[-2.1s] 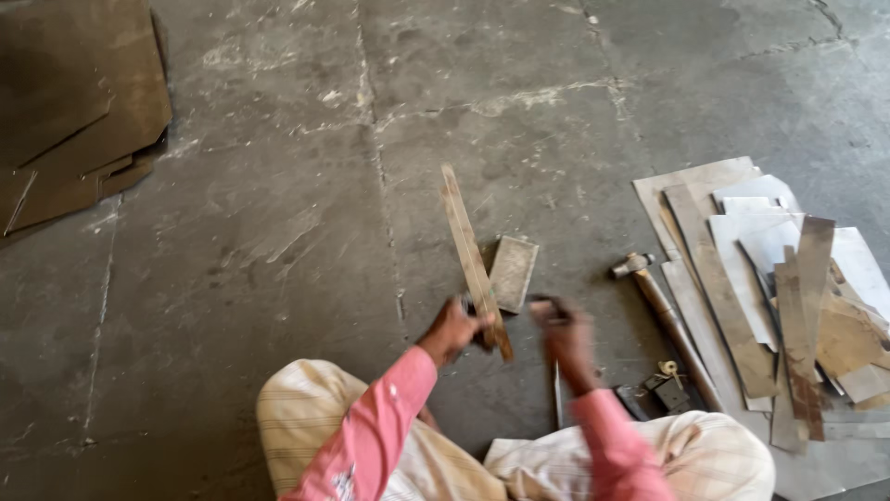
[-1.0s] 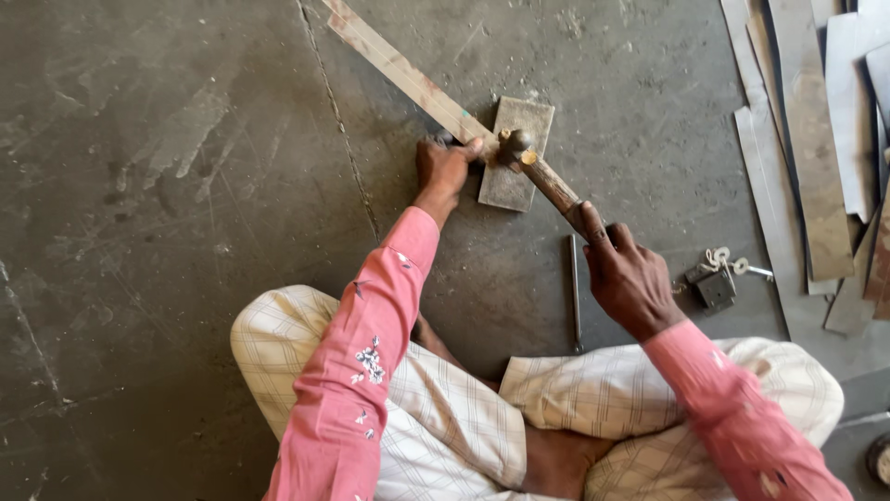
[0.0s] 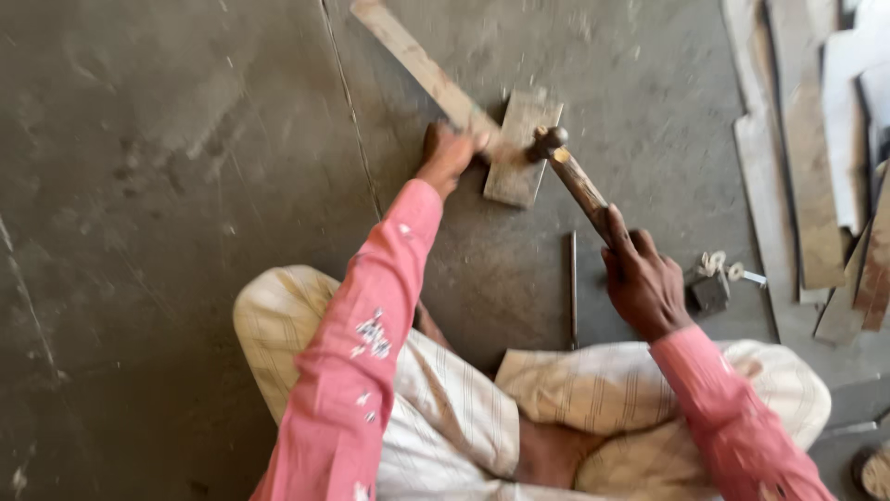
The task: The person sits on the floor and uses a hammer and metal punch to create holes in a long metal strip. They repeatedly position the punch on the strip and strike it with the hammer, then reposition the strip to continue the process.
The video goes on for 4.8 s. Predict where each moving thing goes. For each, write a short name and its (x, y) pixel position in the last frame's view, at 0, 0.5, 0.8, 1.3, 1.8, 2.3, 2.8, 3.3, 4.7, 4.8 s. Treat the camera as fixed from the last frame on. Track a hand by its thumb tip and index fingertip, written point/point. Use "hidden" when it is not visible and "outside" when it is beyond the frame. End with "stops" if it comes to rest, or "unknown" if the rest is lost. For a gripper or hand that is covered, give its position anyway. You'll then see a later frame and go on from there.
rusty notched metal strip: (434, 81) (425, 214) (427, 214) (428, 211) (470, 248) (471, 268) (527, 265) (530, 276) (393, 95) (404, 109)
wooden-handled ball-peen hammer: (592, 205) (622, 229) (569, 240) (619, 234) (666, 222) stops
left hand: (480, 138)/(451, 123) (403, 218)/(379, 211) (406, 213)/(380, 210) (404, 213)/(381, 206) (442, 245)/(423, 236) (515, 279)/(472, 268) (438, 274)/(448, 247) (438, 269)/(453, 253) (427, 198)/(423, 182) (446, 205)/(442, 185)
right hand: (609, 261)/(618, 215) (627, 283)/(649, 239) (594, 287)/(594, 243) (623, 276)/(638, 232) (583, 252)/(563, 251) (570, 260)/(541, 265) (614, 260)/(608, 265) (620, 267)/(613, 285) (580, 178)/(589, 160) (558, 193)/(560, 178)

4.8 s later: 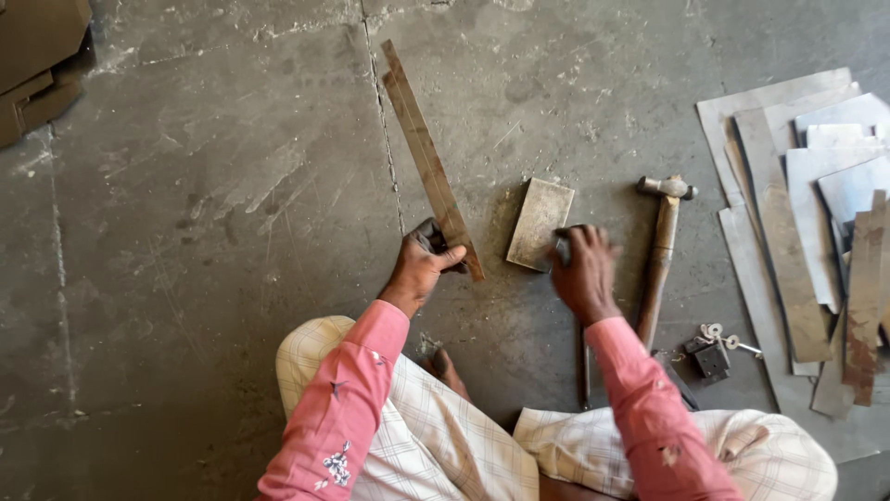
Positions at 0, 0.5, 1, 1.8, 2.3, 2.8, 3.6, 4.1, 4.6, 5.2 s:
rusty notched metal strip: (428, 160) (435, 161) (444, 159) (452, 132) (471, 108) (431, 121) (424, 146) (487, 209) (503, 175) (504, 169)
rectangular steel block: (540, 224) (534, 220) (536, 220) (535, 215) (535, 215) (535, 215) (542, 216) (619, 202) stops
left hand: (462, 244)/(458, 226) (463, 248)/(460, 226) (468, 252)/(466, 232) (515, 214)/(497, 201) (511, 202)/(495, 187) (485, 207)/(478, 194) (467, 229)/(468, 215) (483, 269)/(483, 259) (500, 245)/(494, 235) (502, 239)/(497, 231)
right hand: (559, 237)/(560, 224) (554, 231)/(551, 213) (548, 252)/(535, 241) (596, 338)/(590, 333) (583, 332)/(583, 323) (552, 294)/(568, 250) (524, 248)/(555, 216) (583, 229)/(618, 208) (571, 310)/(560, 295) (497, 300)/(506, 261)

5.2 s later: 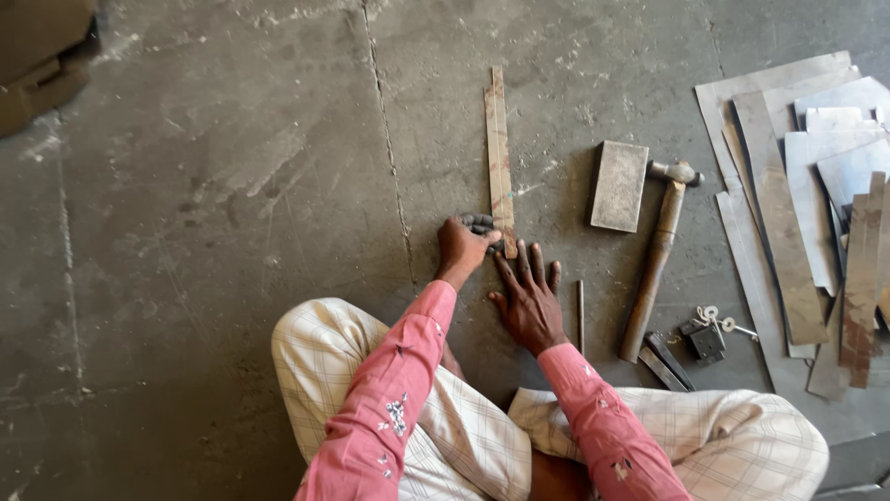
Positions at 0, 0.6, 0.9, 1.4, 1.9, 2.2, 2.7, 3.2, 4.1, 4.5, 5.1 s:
rusty notched metal strip: (499, 161) (496, 166) (494, 166) (494, 166) (494, 166) (494, 166) (490, 160) (481, 157) (497, 161) stops
wooden-handled ball-peen hammer: (656, 259) (656, 259) (656, 259) (656, 259) (656, 259) (656, 259) (656, 259) (656, 259) (656, 259) (656, 259) (678, 271)
thin metal punch: (580, 326) (575, 335) (562, 298) (495, 175) (505, 106) (499, 119) (466, 201) (474, 208) (494, 208) (506, 214) (518, 240)
small round metal nut: hidden hidden (584, 284) (514, 256) (507, 263) stops
left hand: (498, 231)/(493, 224) (496, 231)/(488, 228) (530, 288)/(526, 278) (470, 220)/(458, 238) (469, 141)/(486, 104) (467, 134)/(463, 120) (465, 224)/(452, 226) (484, 233)/(480, 230) (513, 232)/(512, 221) (517, 236)/(516, 227) (518, 245)/(522, 245)
right hand: (491, 291)/(500, 252) (576, 319)/(584, 312) (561, 288)/(568, 278) (516, 232)/(518, 238) (522, 164)/(540, 120) (528, 146)/(533, 143) (492, 222)/(505, 221) (490, 225)/(501, 218) (514, 223)/(515, 220) (533, 220)/(541, 221) (655, 309)/(663, 295)

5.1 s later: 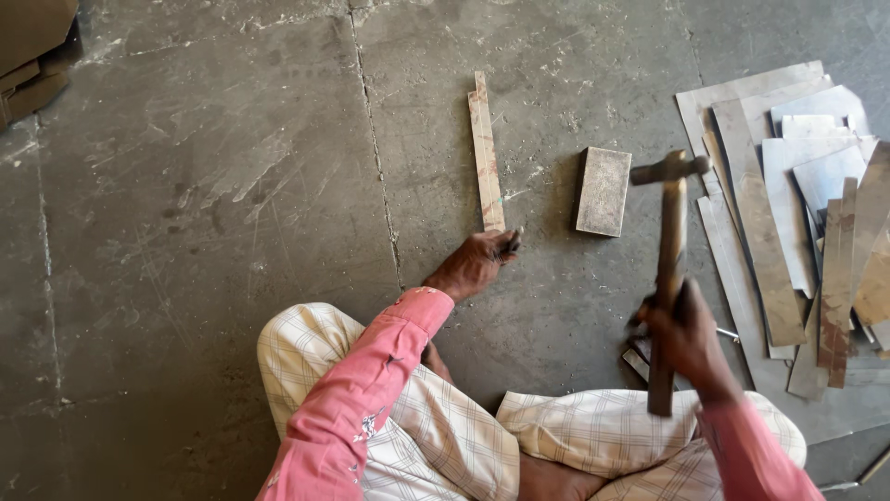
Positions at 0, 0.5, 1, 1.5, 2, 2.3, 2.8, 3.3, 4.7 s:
rusty notched metal strip: (487, 167) (487, 167) (487, 167) (487, 167) (466, 158) (461, 162) (530, 209) (511, 171) (491, 180)
wooden-handled ball-peen hammer: (669, 271) (624, 339) (626, 362) (596, 385) (577, 390) (576, 397) (574, 406) (574, 406) (610, 365)
thin metal punch: (513, 242) (514, 252) (512, 265) (501, 257) (464, 218) (495, 242) (535, 21) (468, 61) (512, 240)
left hand: (513, 247)/(517, 247) (514, 259)/(523, 250) (508, 266)/(517, 261) (509, 257)/(504, 257) (470, 224)/(477, 219) (478, 224)/(482, 229) (557, 64)/(531, 74) (488, 89)/(478, 96) (511, 251)/(509, 245)
right hand: (648, 309)/(655, 296) (652, 388)/(662, 382) (628, 402)/(639, 387) (593, 430)/(592, 417) (566, 423)/(568, 430) (565, 418)/(582, 429) (518, 314)/(511, 288) (516, 264)/(511, 263) (632, 404)/(640, 396)

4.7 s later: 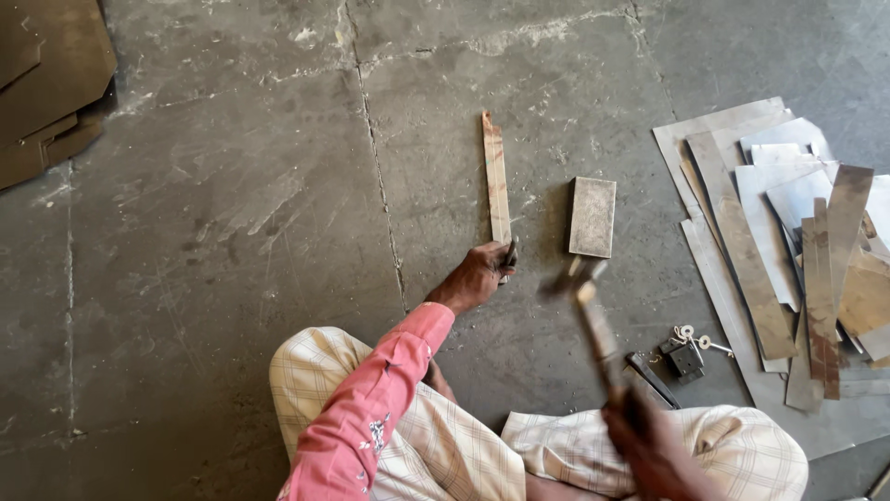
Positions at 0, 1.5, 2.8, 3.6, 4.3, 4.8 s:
rusty notched metal strip: (498, 195) (498, 195) (406, 178) (411, 182) (472, 183) (449, 264)
wooden-handled ball-peen hammer: (609, 365) (595, 396) (582, 318) (595, 280) (603, 296) (624, 305)
thin metal punch: (510, 256) (481, 285) (471, 304) stops
left hand: (510, 266)/(508, 260) (481, 267)/(462, 258) (481, 213)/(473, 211) (482, 215)/(472, 216) (464, 254)/(453, 241) (417, 274)/(386, 266)
right hand: (633, 401)/(640, 393) (597, 359)/(616, 373) (580, 361)/(595, 338) (574, 306)/(590, 305) (600, 336)/(614, 338) (614, 346)/(624, 342)

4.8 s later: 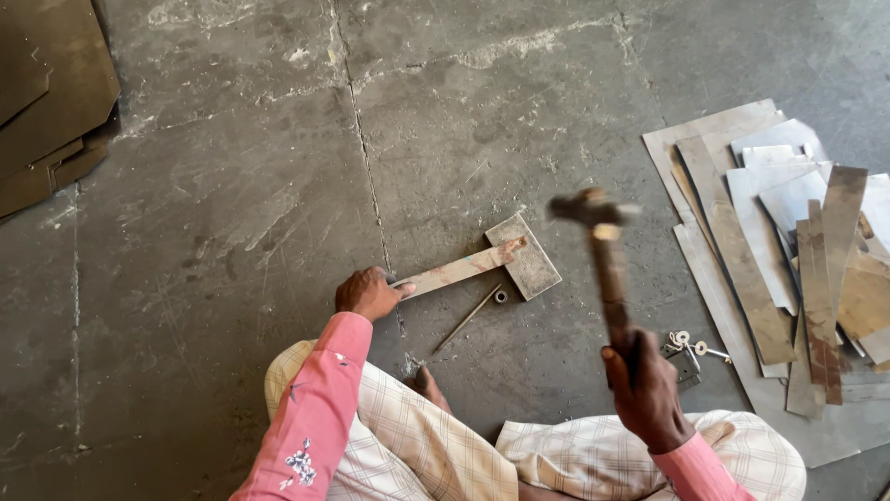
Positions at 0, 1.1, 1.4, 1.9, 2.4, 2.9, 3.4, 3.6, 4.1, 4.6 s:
rusty notched metal strip: (442, 276) (448, 282) (448, 288) (487, 295) (521, 334) (557, 349) outside outside outside hidden
rusty notched metal strip: (818, 303) (818, 303) (818, 303) (818, 303) (818, 303) (818, 303) (818, 303) (821, 295) (556, 247) (427, 229)
wooden-handled ball-peen hammer: (615, 309) (560, 285) (569, 293) (605, 394) (605, 394) (605, 394) (605, 394) (605, 394) (605, 394) (589, 359)
left hand: (415, 287)/(385, 281) (416, 291)/(385, 281) (415, 298)/(383, 287) (436, 301)/(417, 288) (463, 331)/(444, 303) (457, 333)/(451, 289) (410, 291)/(402, 263) (407, 296)/(398, 272) (532, 327)/(532, 312) (475, 247)/(468, 243)
right hand: (609, 350)/(619, 347) (568, 324)/(587, 324) (573, 326)/(591, 326) (614, 345)/(620, 342) (611, 312)/(588, 313) (654, 332)/(637, 337) outside (823, 366)/(855, 377) (607, 348)/(602, 350) (584, 350)/(598, 319)

